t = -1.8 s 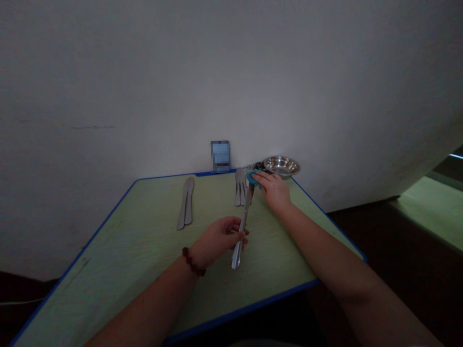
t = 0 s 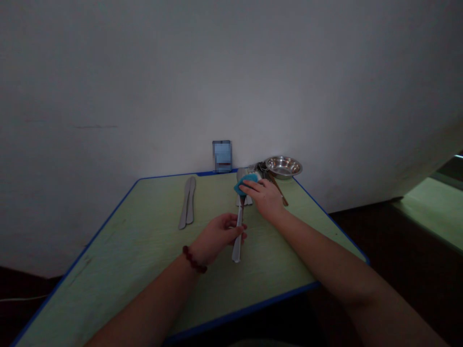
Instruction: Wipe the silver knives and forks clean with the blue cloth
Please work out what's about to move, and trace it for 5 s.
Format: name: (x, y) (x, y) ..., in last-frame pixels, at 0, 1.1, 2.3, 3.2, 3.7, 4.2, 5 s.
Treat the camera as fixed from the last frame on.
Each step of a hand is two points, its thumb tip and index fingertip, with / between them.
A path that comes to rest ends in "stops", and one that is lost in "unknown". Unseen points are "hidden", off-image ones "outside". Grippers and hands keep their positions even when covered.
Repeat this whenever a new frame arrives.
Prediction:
blue cloth: (245, 184) (241, 188) (252, 179) (259, 177) stops
right hand: (251, 193)/(239, 187) (247, 197)/(235, 192) (259, 187)/(247, 179) (266, 181)/(256, 171) (268, 179)/(263, 167) (267, 179)/(262, 167) (266, 181)/(258, 169)

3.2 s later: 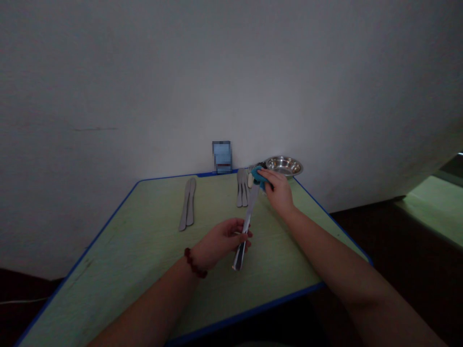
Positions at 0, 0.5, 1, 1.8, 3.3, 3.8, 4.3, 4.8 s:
silver table knife: (248, 217) (248, 216) (247, 215) (246, 215) (237, 212) (241, 215) (244, 216) (246, 216)
blue cloth: (260, 177) (265, 177) (265, 177) (263, 177) (243, 188) (248, 182) (253, 178) (258, 177)
left hand: (252, 237)/(250, 231) (249, 235)/(250, 228) (249, 235)/(252, 226) (246, 230)/(251, 224) (240, 224)/(247, 216) (246, 228)/(250, 222) (248, 230)/(252, 224) (248, 232)/(253, 228)
right hand: (267, 182)/(257, 171) (269, 179)/(264, 168) (268, 180)/(263, 168) (267, 181)/(259, 170) (247, 199)/(236, 196) (253, 191)/(242, 188) (258, 187)/(247, 181) (263, 184)/(252, 177)

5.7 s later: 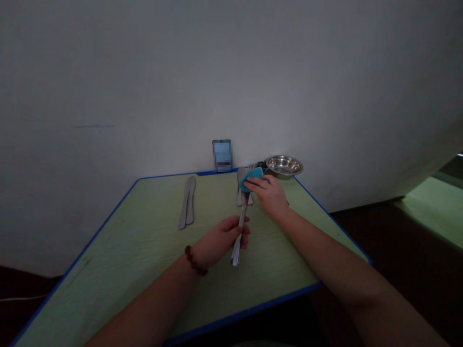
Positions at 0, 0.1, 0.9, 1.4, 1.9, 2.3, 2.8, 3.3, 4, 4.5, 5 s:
silver table knife: (242, 215) (241, 213) (238, 212) (242, 214) (245, 215) (246, 215) (246, 216) (246, 215) (245, 213) (242, 210) (241, 205)
blue cloth: (251, 179) (249, 181) (244, 184) (251, 179) (256, 177) (257, 178) (259, 180) (258, 181) (255, 184) (252, 185) (248, 191)
right hand: (254, 190)/(244, 184) (252, 192)/(242, 186) (250, 194)/(239, 189) (257, 188)/(246, 180) (262, 185)/(251, 175) (263, 184)/(255, 172) (261, 183)/(257, 169) (259, 182)/(259, 167) (258, 181)/(259, 169) (254, 187)/(252, 172) (250, 193)/(247, 176)

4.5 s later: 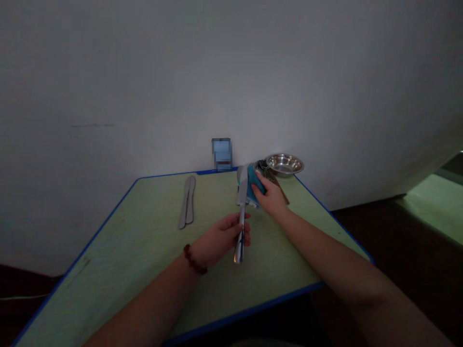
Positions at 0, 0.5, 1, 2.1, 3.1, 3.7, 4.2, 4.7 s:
silver table knife: (242, 209) (240, 204) (238, 203) (238, 202) (243, 207) (246, 208) (249, 209) (251, 212)
blue cloth: (252, 184) (248, 190) (246, 193) (244, 200) (241, 200) (247, 195) (254, 188) (259, 184)
left hand: (247, 226)/(251, 218) (245, 223)/(248, 214) (243, 221)/(247, 214) (244, 222)/(243, 208) (248, 225)/(247, 217) (249, 227)/(246, 215) (250, 231)/(249, 219) (250, 235)/(249, 223)
right hand: (254, 186)/(252, 170) (250, 192)/(246, 174) (249, 191)/(244, 177) (248, 184)/(244, 186) (241, 192)/(240, 194) (249, 184)/(248, 187) (256, 178)/(256, 180) (262, 174)/(262, 176)

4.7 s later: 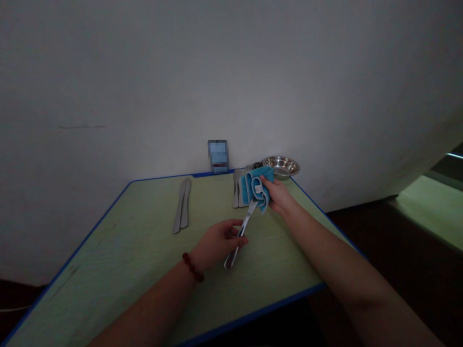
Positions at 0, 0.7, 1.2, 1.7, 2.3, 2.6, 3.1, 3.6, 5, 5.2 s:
silver table knife: (248, 215) (256, 212) (256, 211) (254, 206) (249, 200) (246, 196) (243, 193) (242, 189) (247, 185) (245, 183)
blue cloth: (257, 187) (262, 183) (261, 183) (254, 188) (245, 198) (241, 200) (240, 201) (239, 200) stops
left hand: (248, 239)/(246, 227) (249, 255)/(252, 230) (251, 254)/(253, 229) (253, 248)/(254, 223) (251, 238)/(252, 223) (249, 234)/(250, 220) (248, 229)/(248, 218) (245, 228)/(244, 219) stops
right hand: (260, 177)/(259, 179) (266, 173)/(265, 175) (265, 172)/(263, 175) (258, 178)/(257, 178) (246, 188)/(245, 190) (240, 193)/(240, 193) (239, 194)/(238, 195) (238, 196)/(238, 196) (244, 188)/(243, 190) (241, 192)/(241, 193)

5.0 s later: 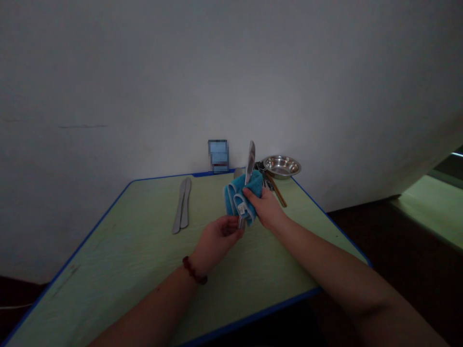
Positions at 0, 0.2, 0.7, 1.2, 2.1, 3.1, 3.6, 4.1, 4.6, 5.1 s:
silver table knife: (246, 186) (244, 184) (250, 184) (246, 186) (239, 184) (211, 187) (201, 191) (197, 196) (195, 196) (189, 197)
blue cloth: (242, 197) (240, 199) (245, 197) (241, 198) (239, 204) (235, 219) (233, 223) stops
left hand: (245, 231)/(246, 223) (243, 228)/(244, 223) (245, 232)/(248, 226) (246, 232)/(246, 221) (236, 220)/(230, 218) (227, 211)/(224, 209) (224, 210)/(218, 213) (216, 205)/(210, 208) (210, 203)/(205, 206) (204, 200)/(196, 205)
right hand: (243, 189)/(242, 191) (240, 194)/(240, 194) (248, 186)/(246, 188) (243, 190)/(241, 192) (236, 199)/(235, 200) (227, 223)/(230, 219) (226, 225)/(228, 221) (225, 227)/(225, 221) (227, 226)/(225, 223) (229, 222)/(227, 219)

